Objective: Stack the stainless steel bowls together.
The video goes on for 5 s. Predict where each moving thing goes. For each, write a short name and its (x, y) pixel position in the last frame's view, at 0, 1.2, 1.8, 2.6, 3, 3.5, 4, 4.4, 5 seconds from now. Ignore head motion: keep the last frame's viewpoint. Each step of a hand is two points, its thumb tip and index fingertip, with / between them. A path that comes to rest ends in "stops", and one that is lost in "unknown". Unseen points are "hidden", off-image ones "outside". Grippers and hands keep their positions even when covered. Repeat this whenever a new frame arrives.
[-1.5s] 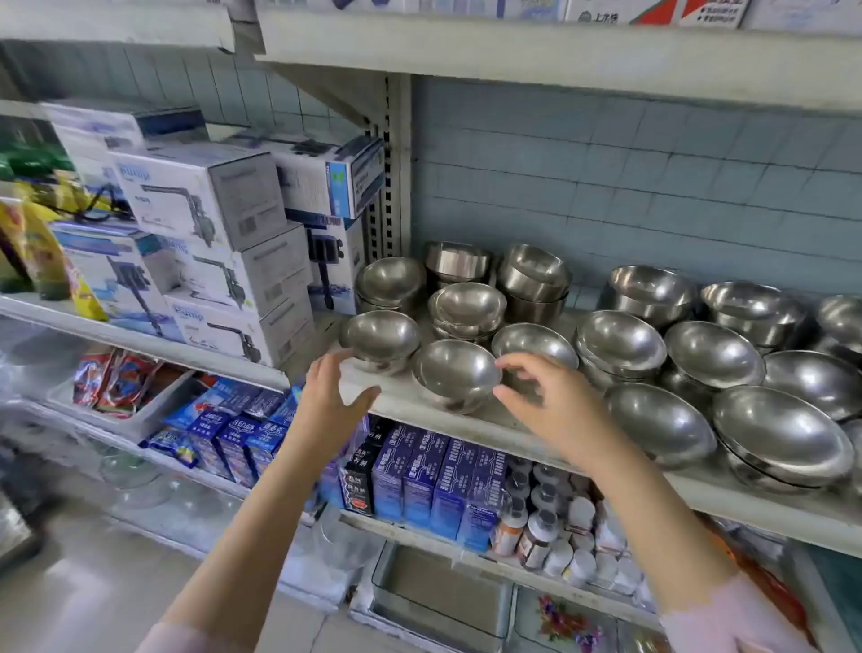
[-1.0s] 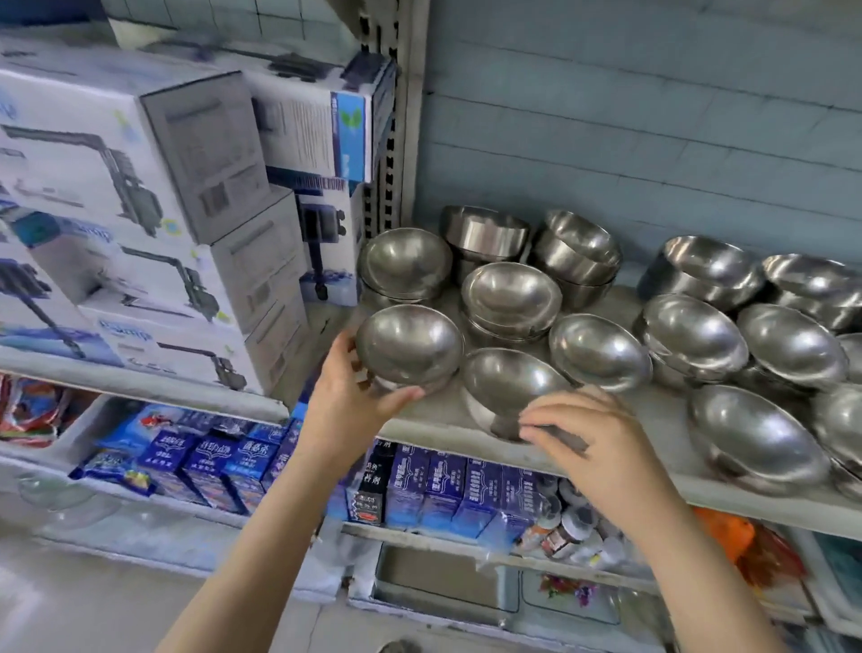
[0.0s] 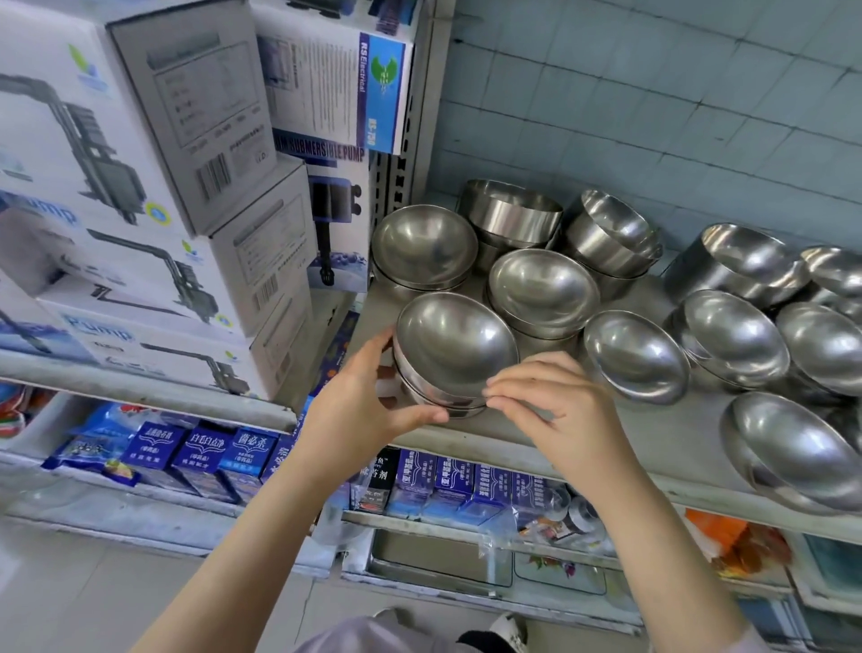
stainless steel bowl: (442, 392) (453, 389) (445, 397) (447, 391) (447, 391) (443, 395) (478, 391) (503, 387) (506, 388)
stainless steel bowl: (455, 349) (460, 346) (451, 380) (448, 376) (449, 376) (446, 381) (484, 379) (508, 375) (511, 376)
stainless steel bowl: (543, 291) (542, 296) (464, 328) (452, 328) (454, 328) (449, 363) (488, 363) (507, 360) (513, 363)
stainless steel bowl: (539, 331) (539, 331) (539, 331) (533, 307) (562, 290) (465, 307) (502, 314) (523, 312) (528, 316)
stainless steel bowl: (636, 357) (636, 357) (636, 357) (636, 357) (636, 357) (636, 357) (636, 357) (641, 367) (632, 258)
left hand: (452, 419)/(408, 322) (458, 417)/(407, 316) (460, 413)/(406, 325) (455, 411)/(393, 323) (453, 411)/(392, 326) (454, 410)/(391, 327) (489, 408)/(428, 327) (511, 404)/(452, 328) (500, 392)/(458, 327)
right hand: (492, 394)/(485, 388) (558, 324)/(558, 318) (493, 375)/(490, 373) (547, 364)/(545, 341) (586, 317)/(585, 303) (496, 358)/(494, 354) (609, 378)/(608, 322) (618, 418)/(619, 398) (640, 321)/(637, 307)

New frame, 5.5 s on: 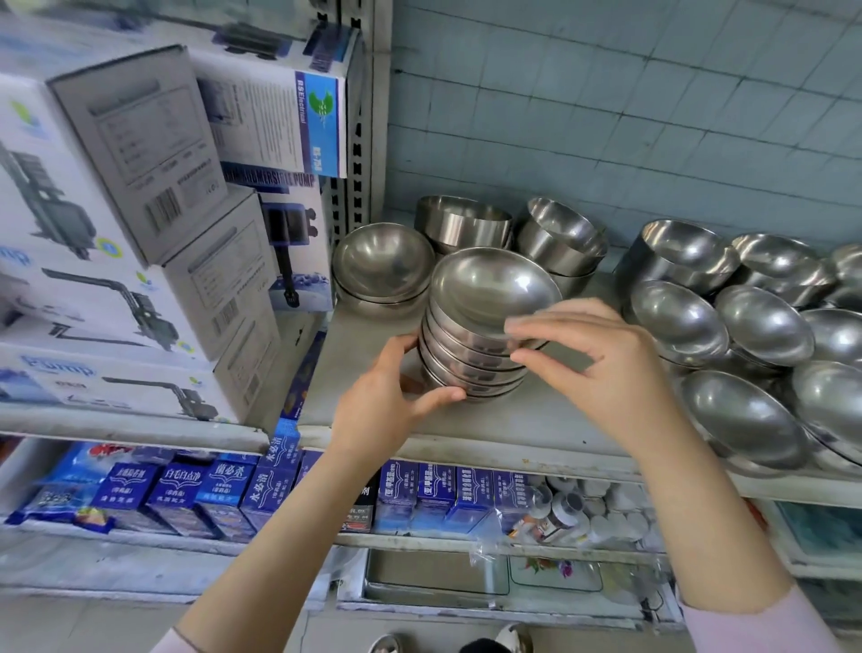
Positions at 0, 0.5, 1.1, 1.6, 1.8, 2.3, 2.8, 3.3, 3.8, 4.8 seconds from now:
stainless steel bowl: (467, 390) (503, 383) (511, 374) (501, 373) (502, 377) (501, 378) (500, 377) (502, 375) (504, 377) (399, 344)
stainless steel bowl: (470, 380) (508, 373) (519, 363) (509, 362) (509, 367) (507, 368) (507, 366) (507, 364) (511, 366) (403, 333)
stainless steel bowl: (474, 368) (514, 359) (528, 350) (518, 350) (517, 355) (516, 357) (515, 355) (515, 353) (519, 354) (407, 320)
stainless steel bowl: (480, 351) (519, 344) (534, 336) (525, 336) (525, 341) (523, 344) (523, 341) (523, 339) (527, 340) (411, 306)
stainless steel bowl: (493, 299) (544, 292) (567, 287) (554, 289) (553, 296) (544, 327) (542, 324) (538, 322) (543, 324) (416, 289)
stainless steel bowl: (382, 263) (382, 263) (391, 258) (438, 191) (571, 203) (573, 274) (549, 272) (548, 273) (554, 274) (424, 254)
stainless steel bowl: (379, 303) (379, 303) (379, 303) (379, 303) (379, 303) (379, 303) (379, 303) (390, 281) (557, 169) (448, 183)
left hand: (466, 391)/(417, 332) (510, 384)/(451, 335) (403, 292)/(387, 261) (429, 225)/(442, 219) (542, 241)/(547, 238) (552, 302)/(545, 304) (524, 293)/(523, 202) (401, 317)/(398, 316) (544, 224)/(562, 188) (442, 228)/(454, 208)
right hand: (512, 353)/(511, 318) (554, 361)/(569, 302) (540, 372)/(556, 322) (527, 383)/(559, 324) (524, 383)/(561, 324) (524, 382)/(559, 322) (524, 381)/(561, 322) (527, 384)/(558, 328) (529, 382)/(560, 321) (418, 351)/(449, 286)

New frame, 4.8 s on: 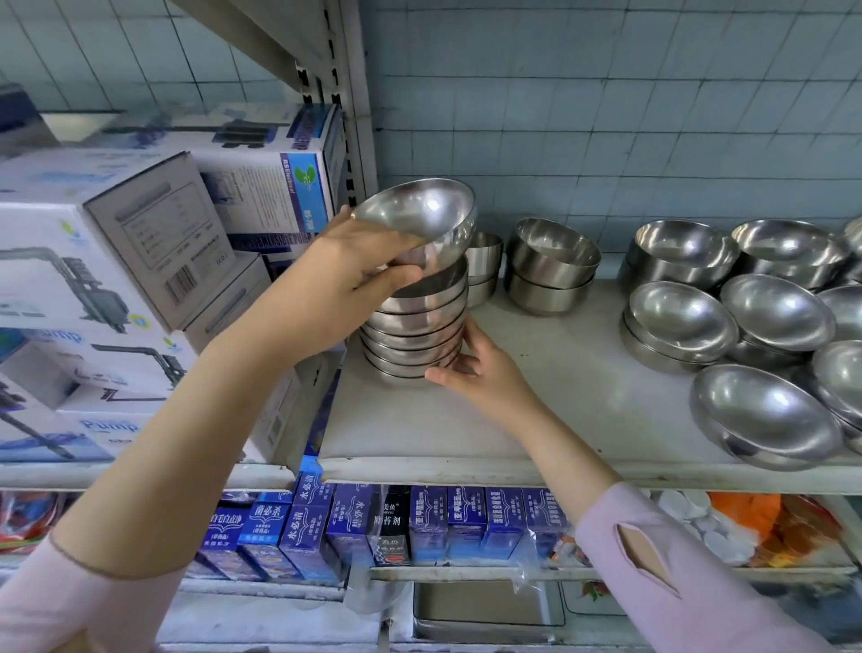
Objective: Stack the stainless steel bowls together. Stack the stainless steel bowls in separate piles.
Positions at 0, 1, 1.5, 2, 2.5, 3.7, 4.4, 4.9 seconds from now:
stainless steel bowl: (411, 320) (412, 301) stops
stainless steel bowl: (415, 288) (407, 274) (407, 274) (407, 274) (407, 274) (407, 274) (511, 231) (554, 314)
stainless steel bowl: (415, 226) (555, 344) (544, 345) (542, 372) (540, 368) (538, 373) stops
stainless steel bowl: (680, 320) (680, 316) (600, 294) (548, 335) (543, 331) (539, 359) (539, 359) (542, 366)
stainless steel bowl: (664, 357) (664, 357) (664, 357) (664, 357) (668, 333) (543, 325) (543, 325) (545, 354)
left hand: (415, 266)/(429, 245) (553, 388)/(548, 331) (551, 396)/(496, 333) (552, 395)/(495, 335) (547, 391)/(491, 333) (425, 358)/(368, 317) (417, 358)/(356, 300) (558, 389)/(485, 322)
right hand: (423, 377)/(448, 313) (665, 360)/(660, 347) (611, 336)/(601, 321) (569, 382)/(559, 358) (668, 373)/(662, 359) (486, 299)/(495, 229) (510, 271)/(552, 200) (555, 348)/(583, 284)

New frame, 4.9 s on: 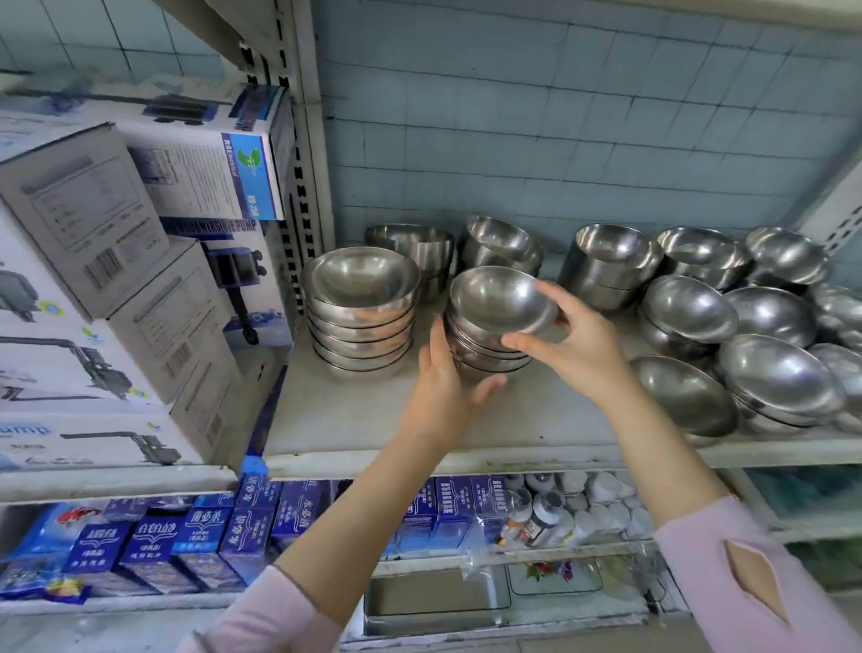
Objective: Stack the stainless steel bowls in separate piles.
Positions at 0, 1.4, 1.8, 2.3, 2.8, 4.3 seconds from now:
stainless steel bowl: (501, 308) (498, 330) (498, 332) (501, 331) (502, 327) (517, 328)
stainless steel bowl: (488, 369) (489, 370) (488, 368) (491, 368) (493, 365) (517, 367)
stainless steel bowl: (490, 358) (491, 360) (490, 357) (494, 358) (495, 355) (517, 356)
stainless steel bowl: (493, 346) (494, 347) (494, 346) (497, 345) (498, 343) (520, 343)
stainless steel bowl: (681, 399) (509, 284) (506, 291) stops
left hand: (505, 380)/(436, 316) (499, 368)/(446, 318) (502, 368)/(448, 316) (494, 376)/(449, 331) (501, 359)/(441, 302) (780, 431)/(717, 359)
right hand: (502, 340)/(528, 280) (523, 321)/(512, 303) (511, 358)/(526, 308) (524, 357)/(527, 312) (518, 354)/(525, 304) (796, 426)/(845, 366)

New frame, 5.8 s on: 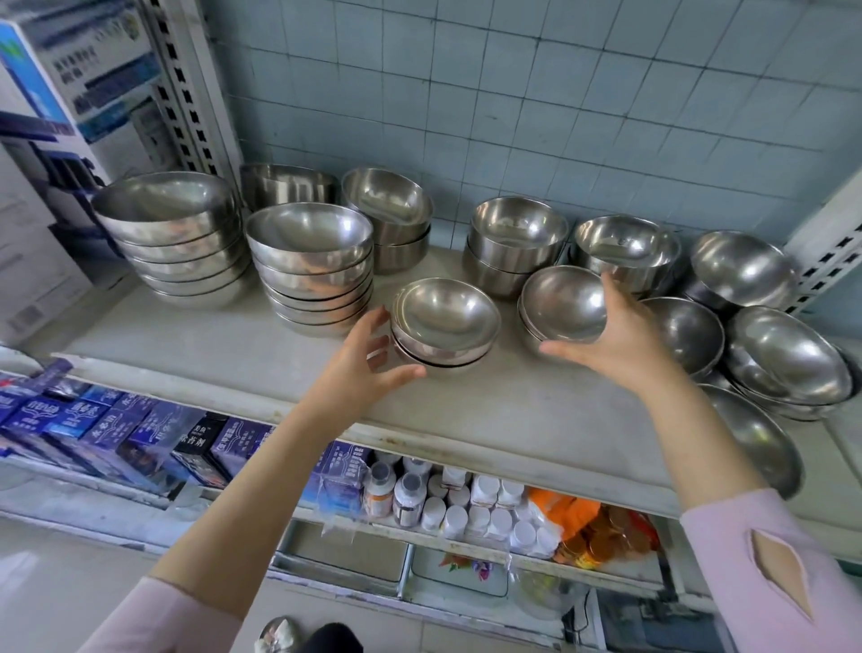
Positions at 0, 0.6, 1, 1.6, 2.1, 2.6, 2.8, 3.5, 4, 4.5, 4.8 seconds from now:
pair of nested stainless steel bowls: (444, 324) (437, 353) (438, 357) (439, 352) (437, 350) (435, 354) (432, 357) (452, 354) stops
stainless steel bowl: (566, 304) (451, 304) (448, 308) (448, 307) (449, 306) (451, 307) (440, 335) (461, 333) stops
stainless steel bowl: (544, 341) (544, 341) (544, 341) (558, 318) (560, 340) (541, 256) (446, 283) (476, 294) (476, 295) (476, 294) (467, 318)
stainless steel bowl: (681, 335) (681, 335) (681, 335) (681, 335) (681, 335) (681, 335) (681, 335) (653, 335) (603, 354) (588, 274) (475, 270)
left hand: (430, 370)/(394, 306) (425, 370)/(401, 315) (433, 370)/(400, 315) (427, 371)/(399, 315) (425, 371)/(396, 314) (425, 370)/(396, 314) (425, 368)/(395, 313) (452, 369)/(415, 317) stops
right hand: (538, 346)/(606, 267) (432, 333)/(478, 254) (457, 333)/(500, 238) (535, 342)/(590, 280) (531, 380)/(585, 301) (501, 278)/(587, 205) (411, 316)/(483, 221) (606, 348)/(694, 299) (575, 383)/(638, 321) (553, 300)/(640, 223) (445, 299)/(513, 210)

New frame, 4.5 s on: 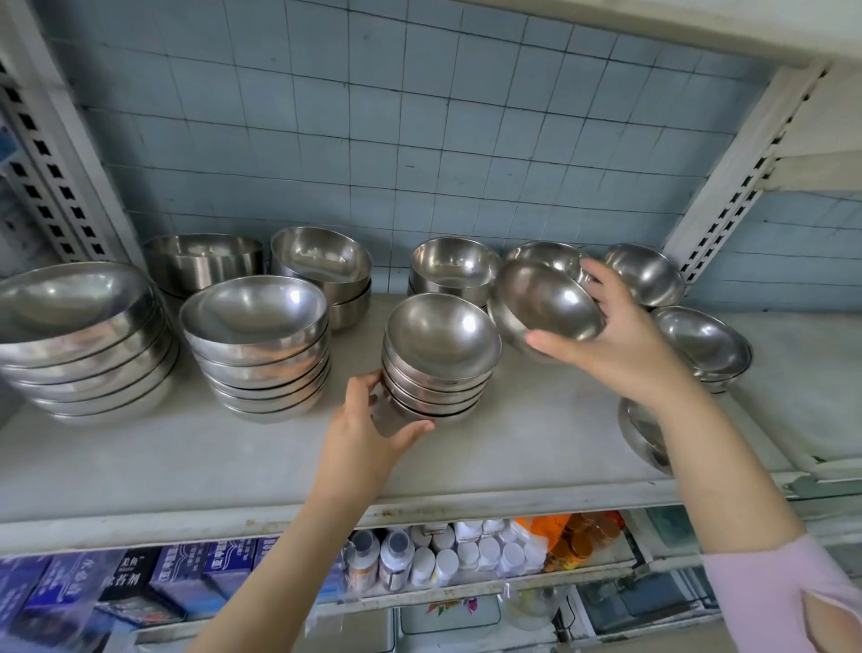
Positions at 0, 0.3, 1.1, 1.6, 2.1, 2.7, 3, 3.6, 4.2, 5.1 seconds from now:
stainless steel bowl: (442, 342) (437, 367) stops
stainless steel bowl: (544, 308) (445, 323) stops
stainless steel bowl: (644, 431) (644, 431) (668, 422) (604, 403) (572, 363) (580, 367) (590, 372) (576, 397) (585, 399) (593, 404)
stainless steel bowl: (702, 343) (702, 343) (702, 343) (702, 343) (702, 343) (697, 340) (717, 310) (598, 362) (578, 365) (590, 390)
stainless steel bowl: (697, 372) (697, 372) (697, 372) (697, 372) (697, 372) (697, 372) (697, 372) (697, 372) (706, 351) (616, 351)
left hand: (433, 426)/(383, 376) (430, 423)/(383, 377) (428, 424)/(382, 376) (421, 428)/(389, 424) (565, 456)/(522, 377) (592, 412)/(525, 354) (604, 417)/(532, 354) (601, 418)/(525, 360) (582, 420)/(523, 358) (605, 417)/(523, 362)
right hand: (527, 341)/(577, 257) (427, 360)/(468, 260) (619, 440)/(711, 396) (581, 444)/(648, 375) (630, 372)/(671, 327) (676, 365)/(702, 308) (695, 349)/(712, 278) (594, 407)/(580, 313) (683, 384)/(702, 311) (618, 382)/(613, 287)

